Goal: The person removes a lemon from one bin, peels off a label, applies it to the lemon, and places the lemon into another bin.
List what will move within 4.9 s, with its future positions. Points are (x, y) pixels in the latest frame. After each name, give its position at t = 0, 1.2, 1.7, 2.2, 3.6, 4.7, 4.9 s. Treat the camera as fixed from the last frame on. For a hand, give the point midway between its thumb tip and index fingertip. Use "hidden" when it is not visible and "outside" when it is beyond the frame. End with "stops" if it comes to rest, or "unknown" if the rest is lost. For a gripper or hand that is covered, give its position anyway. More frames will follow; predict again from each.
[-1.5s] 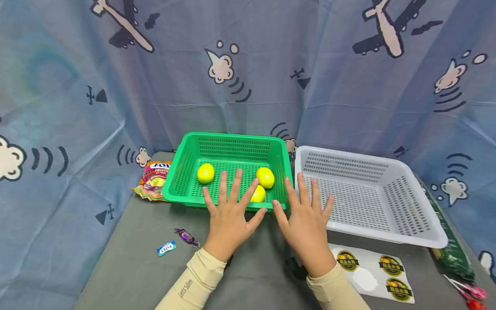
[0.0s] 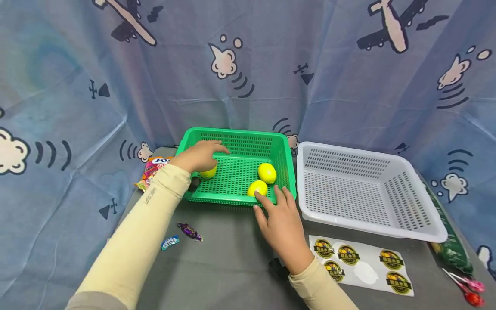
yellow lemon: (208, 171) (229, 188) (239, 236) (228, 232) (227, 231) (258, 218) (256, 219)
round black and gold label: (323, 249) (323, 249) (323, 249) (323, 249) (323, 251) (259, 219) (257, 218)
left hand: (231, 159) (246, 181) (260, 230) (323, 252) (247, 231) (261, 210) (259, 210)
right hand: (264, 200) (265, 204) (283, 207) (339, 251) (337, 250) (280, 215) (285, 209)

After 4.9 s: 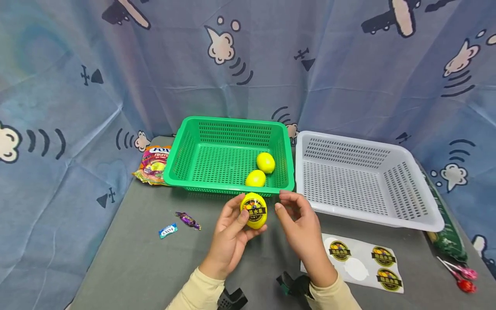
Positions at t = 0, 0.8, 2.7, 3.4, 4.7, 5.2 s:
yellow lemon: (253, 210) (260, 214) (376, 177) stops
yellow lemon: (256, 179) (256, 179) (256, 179) (259, 163) (248, 233) (248, 233)
round black and gold label: (254, 210) (261, 212) (385, 181) stops
round black and gold label: (339, 251) (339, 251) (339, 251) (339, 251) (339, 251) (336, 239)
white label sheet: (353, 263) (353, 263) (353, 263) (353, 263) (353, 262) (345, 248)
left hand: (256, 201) (262, 201) (272, 165) (276, 162) (335, 251) (328, 242)
right hand: (282, 201) (290, 207) (271, 190) (271, 189) (353, 240) (334, 258)

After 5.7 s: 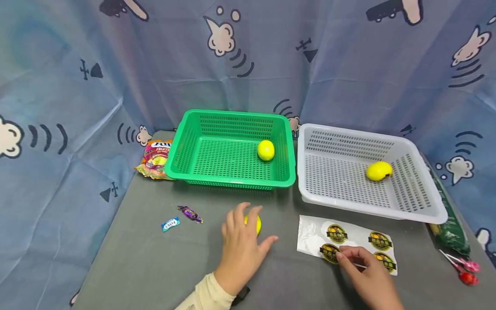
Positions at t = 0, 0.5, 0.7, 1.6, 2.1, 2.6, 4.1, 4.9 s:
yellow lemon: (252, 225) (246, 227) (249, 224) (256, 219) (257, 217) (264, 221) (330, 175) (360, 171)
round black and gold label: (330, 253) (289, 231) (271, 227) (257, 219) (260, 217) (267, 224) hidden (327, 164)
left hand: (280, 223) (258, 223) (267, 223) (263, 204) (261, 204) (265, 205) (349, 158) (265, 149)
right hand: (343, 253) (303, 232) (286, 227) (286, 209) (266, 210) (270, 214) (340, 199) (264, 181)

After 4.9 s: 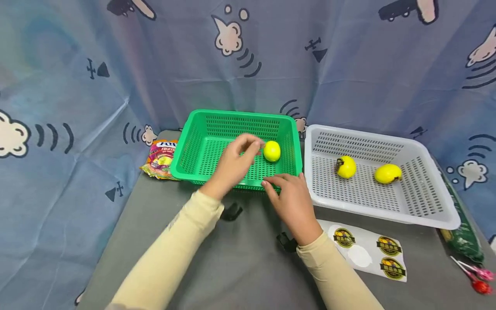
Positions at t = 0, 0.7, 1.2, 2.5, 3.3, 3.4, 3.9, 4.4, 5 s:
yellow lemon: (272, 152) (262, 148) (250, 155) (266, 231) (266, 231) (266, 231) (253, 232) (273, 217) (277, 226)
round black and gold label: (344, 238) (344, 238) (344, 238) (344, 238) (333, 243) (331, 245) (337, 248) (290, 226) (279, 229)
white label sheet: (357, 250) (357, 250) (357, 250) (355, 249) (343, 251) (342, 250) (341, 256) stops
left hand: (274, 150) (276, 153) (271, 153) (337, 236) (331, 239) (332, 239) (275, 232) (287, 218) (284, 212)
right hand: (272, 182) (272, 184) (272, 184) (355, 243) (349, 243) (349, 245) (350, 249) (308, 228) (299, 223)

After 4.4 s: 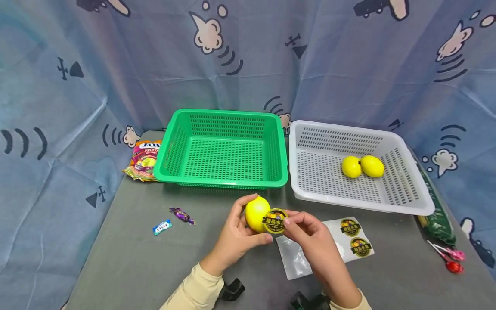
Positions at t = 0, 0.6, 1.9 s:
round black and gold label: (275, 221) (263, 225) hidden

